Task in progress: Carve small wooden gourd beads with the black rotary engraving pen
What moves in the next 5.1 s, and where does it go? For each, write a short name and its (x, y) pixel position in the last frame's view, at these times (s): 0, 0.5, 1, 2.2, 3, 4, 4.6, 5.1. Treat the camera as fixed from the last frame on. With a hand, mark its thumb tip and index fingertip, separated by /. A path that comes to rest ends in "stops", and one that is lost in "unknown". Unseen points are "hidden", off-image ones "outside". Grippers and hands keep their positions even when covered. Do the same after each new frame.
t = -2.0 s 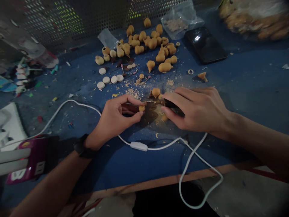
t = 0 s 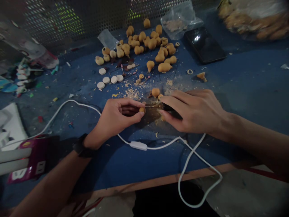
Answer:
black rotary engraving pen with white cord: (173, 110) (173, 111) (173, 111) (172, 111) (174, 109) (173, 110) (172, 102) (183, 99)
small wooden gourd bead: (142, 110) (142, 110) (142, 110) (142, 110) (142, 109) (141, 109) (137, 103) (135, 105)
left hand: (149, 115)/(144, 109) (148, 115)/(144, 110) (149, 116)/(144, 109) (147, 115)/(144, 110) (148, 115)/(143, 109) (150, 117)/(142, 109) (145, 106)/(139, 99) (144, 108)/(136, 103)
right hand: (163, 108)/(161, 105) (164, 108)/(162, 106) (164, 108)/(162, 105) (165, 109)/(162, 106) (164, 106)/(163, 103) (164, 109)/(162, 106) (166, 100)/(161, 93) (172, 86)/(163, 91)

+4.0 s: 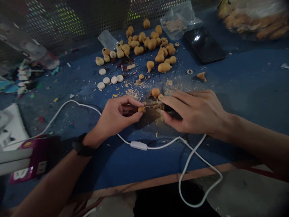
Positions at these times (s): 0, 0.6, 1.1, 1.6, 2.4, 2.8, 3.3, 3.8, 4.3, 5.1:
black rotary engraving pen with white cord: (173, 110) (172, 102) (183, 99) (184, 101) (208, 102) (210, 101) (211, 103) (215, 107) (225, 128) (228, 132)
small wooden gourd bead: (141, 109) (137, 103) (135, 105) (134, 105) (132, 105) (133, 103) (135, 103) (135, 103) (141, 110) (145, 114)
left hand: (150, 117)/(142, 109) (145, 106)/(139, 99) (144, 109)/(136, 103) (141, 109)/(135, 103) (138, 109)/(133, 101) (139, 107)/(130, 102) (140, 108)/(137, 99) (142, 109)/(138, 100) (149, 118)/(143, 107) (149, 119)/(151, 113)
right hand: (164, 109)/(162, 106) (166, 100)/(161, 93) (172, 86)/(163, 91) (172, 85)/(156, 82) (169, 102)/(165, 99) (169, 100)/(169, 100) (167, 101)/(157, 103) (160, 114)/(162, 103) (167, 121)/(168, 116) (167, 123)/(171, 123)

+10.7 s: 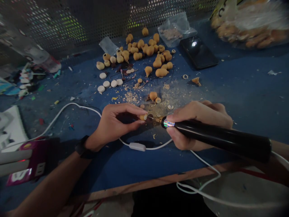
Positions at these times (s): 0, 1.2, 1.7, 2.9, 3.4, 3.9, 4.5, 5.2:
right hand: (168, 119)/(170, 124) (169, 122)/(170, 126) (166, 123)/(169, 125) (166, 126)/(169, 131) (166, 128)/(168, 131) (167, 127)/(168, 130) (169, 124)/(167, 128) (167, 126)/(168, 129)

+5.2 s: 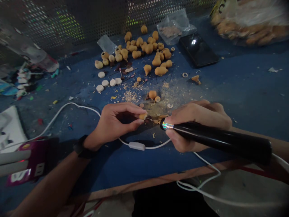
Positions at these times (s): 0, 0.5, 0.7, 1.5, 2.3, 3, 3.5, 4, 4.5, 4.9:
right hand: (166, 125)/(167, 128) (166, 123)/(168, 126) (168, 120)/(170, 124) (165, 125)/(167, 128) (167, 123)/(167, 127) (169, 123)/(167, 126) (168, 124)/(167, 128) (168, 123)/(167, 127) (168, 123)/(167, 126) (169, 120)/(169, 124)

